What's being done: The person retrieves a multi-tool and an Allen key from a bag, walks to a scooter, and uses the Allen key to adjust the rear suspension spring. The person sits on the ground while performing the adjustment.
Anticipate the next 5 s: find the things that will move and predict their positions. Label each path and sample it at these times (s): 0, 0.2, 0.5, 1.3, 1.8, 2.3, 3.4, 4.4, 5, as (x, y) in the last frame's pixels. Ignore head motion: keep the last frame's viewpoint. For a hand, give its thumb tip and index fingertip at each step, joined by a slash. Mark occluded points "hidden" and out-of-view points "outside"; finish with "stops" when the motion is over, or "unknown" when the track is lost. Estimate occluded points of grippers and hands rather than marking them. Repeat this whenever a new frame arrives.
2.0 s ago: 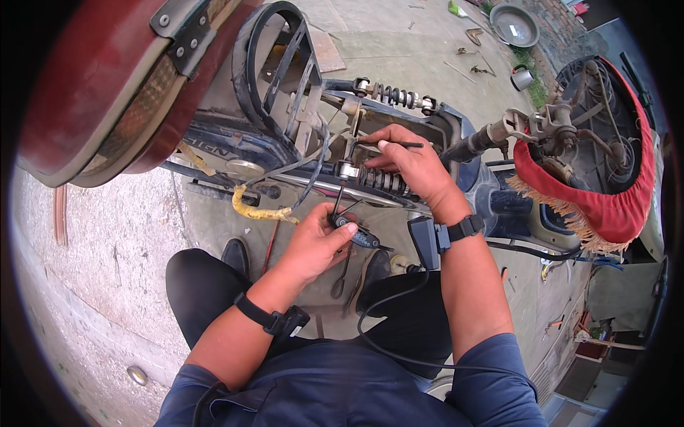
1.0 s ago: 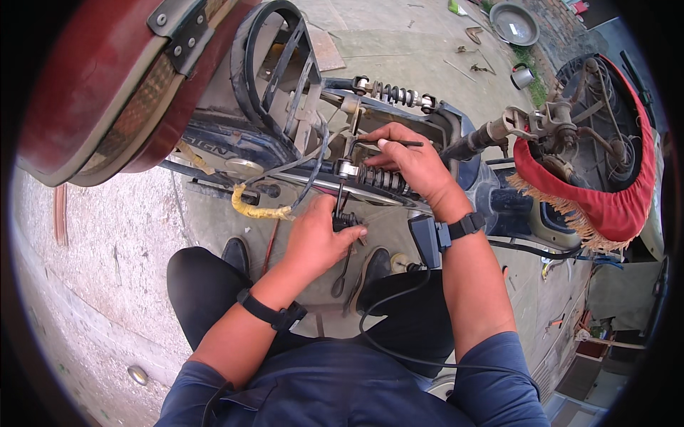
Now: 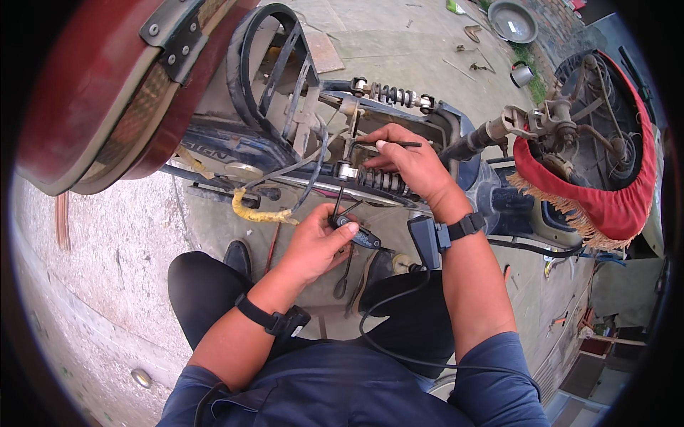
black folding multi-tool: (356, 233) (358, 234) (355, 229) (356, 233) (350, 233) (349, 233) (358, 232) (339, 223) (341, 226)
left hand: (355, 224)/(349, 214) (351, 220)/(352, 216) (340, 214)/(351, 209) (341, 219)/(350, 212) (324, 209)/(348, 207) (322, 208)/(347, 207) (351, 212)/(349, 215) (353, 228)/(339, 206) (344, 233)/(336, 207)

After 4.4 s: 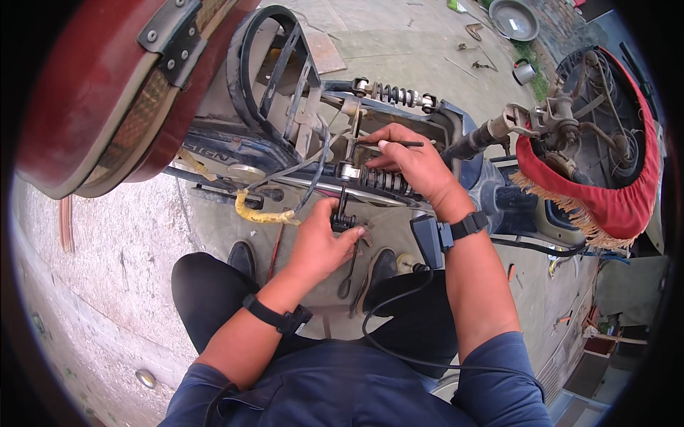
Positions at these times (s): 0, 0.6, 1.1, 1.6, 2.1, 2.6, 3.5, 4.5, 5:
black folding multi-tool: (342, 223) (344, 226) (354, 235) (355, 234) (350, 232) (362, 232) (347, 231) (358, 230) (342, 232)
left hand: (357, 228)/(342, 206) (348, 233)/(339, 208) (353, 225)/(349, 214) (335, 216)/(350, 204) (326, 208)/(352, 204) (357, 219)/(352, 212) (360, 236)/(341, 221) (336, 213)/(353, 208) (317, 205)/(348, 205)

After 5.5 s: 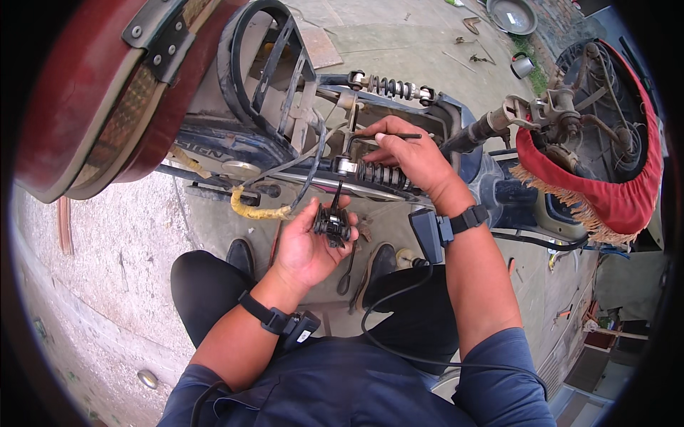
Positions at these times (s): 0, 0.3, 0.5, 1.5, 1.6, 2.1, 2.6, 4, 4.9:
black folding multi-tool: (332, 225) (353, 227) (359, 228) (359, 234) (357, 233) (356, 230) (344, 220) (345, 238) (341, 236)
black L-shaped Allen key: (383, 136) (383, 136) (383, 137) (383, 136) (382, 135) (382, 136) (382, 136) (383, 143) (385, 151)
left hand: (313, 197)/(346, 199) (334, 201)/(347, 202) (355, 209)/(348, 207) (353, 212)/(348, 215) (346, 205)/(348, 209) (347, 204)/(348, 203) (360, 219)/(332, 201) (319, 205)/(346, 207) (318, 211)/(347, 211)
right hand: (379, 138)/(367, 136) (380, 137)/(366, 134) (380, 137)/(365, 135) (379, 137)/(366, 135) (379, 136)/(365, 134) (380, 137)/(365, 134) (379, 136)/(365, 134) (380, 143)/(366, 140) (378, 152)/(371, 147)

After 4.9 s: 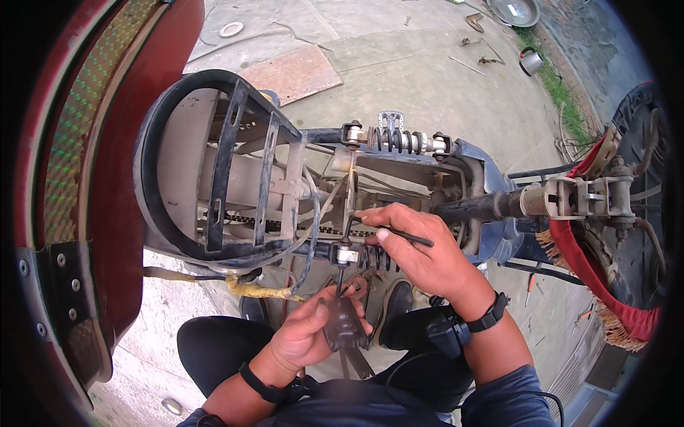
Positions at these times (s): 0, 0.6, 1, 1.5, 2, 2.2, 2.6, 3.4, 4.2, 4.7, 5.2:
black folding multi-tool: (344, 323) (351, 301) (349, 301) (359, 308) (360, 317) (353, 320) (331, 315) (355, 316) (349, 307) (353, 311) (348, 314)
black L-shaped Allen key: (390, 230) (388, 224) (384, 218) (386, 218) (387, 217) (386, 218) (386, 217) (385, 215) (386, 218) (389, 226) (387, 234)
left hand: (317, 303)/(350, 291) (370, 304)/(336, 287) (368, 304)/(334, 285) (367, 307)/(350, 287) (345, 302)/(354, 278) (332, 298)/(351, 278) (307, 281)/(350, 280) (360, 306)/(356, 286) (369, 310)/(340, 289) (371, 316)/(346, 292) (367, 325)/(344, 297)

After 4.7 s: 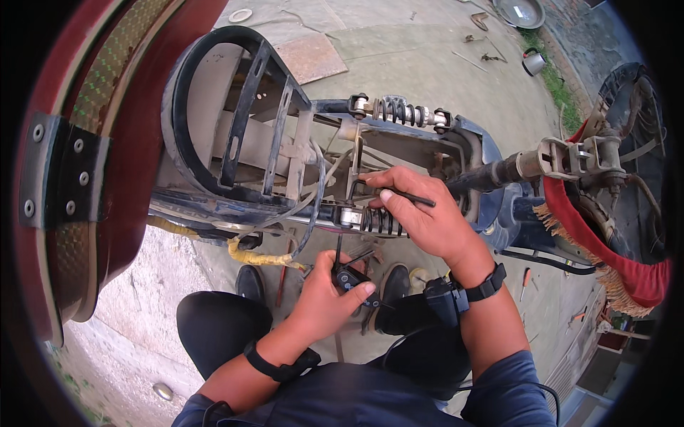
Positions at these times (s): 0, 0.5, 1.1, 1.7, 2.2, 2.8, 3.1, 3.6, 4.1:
black L-shaped Allen key: (392, 191) (391, 197) (385, 199) (384, 203) (387, 198) (387, 197) (386, 200) (387, 196) (409, 193)
right hand: (385, 193)/(376, 186) (385, 202)/(379, 192) (381, 203)/(374, 193) (381, 203)/(372, 193) (382, 199)/(370, 188) (384, 200)/(372, 187) (383, 204)/(371, 191) (380, 201)/(371, 190) (403, 193)/(391, 185)

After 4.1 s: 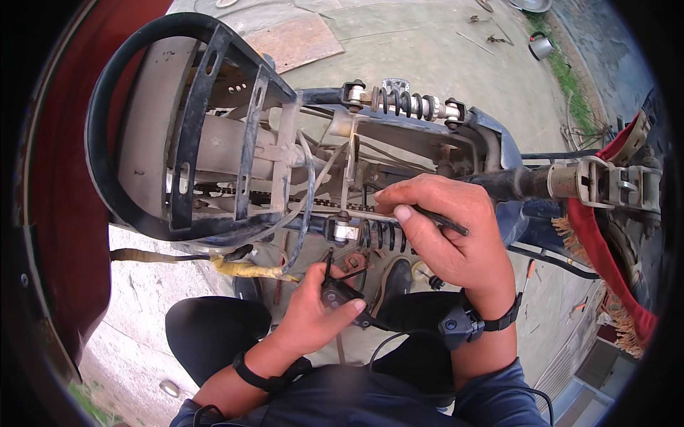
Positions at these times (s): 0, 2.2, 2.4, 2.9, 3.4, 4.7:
black folding multi-tool: (343, 297) (326, 309) (337, 311) stops
black L-shaped Allen key: (416, 208) (362, 226) (360, 227) (362, 229) (361, 230) (362, 221)
left hand: (359, 304)/(339, 278) (316, 270)/(344, 277) (328, 275)/(345, 275) (339, 283)/(345, 269) stops
right hand: (408, 208)/(394, 198) (364, 236)/(352, 209) (363, 235)/(352, 210) (363, 235)/(352, 208) (357, 240)/(351, 208) (372, 235)/(353, 208)

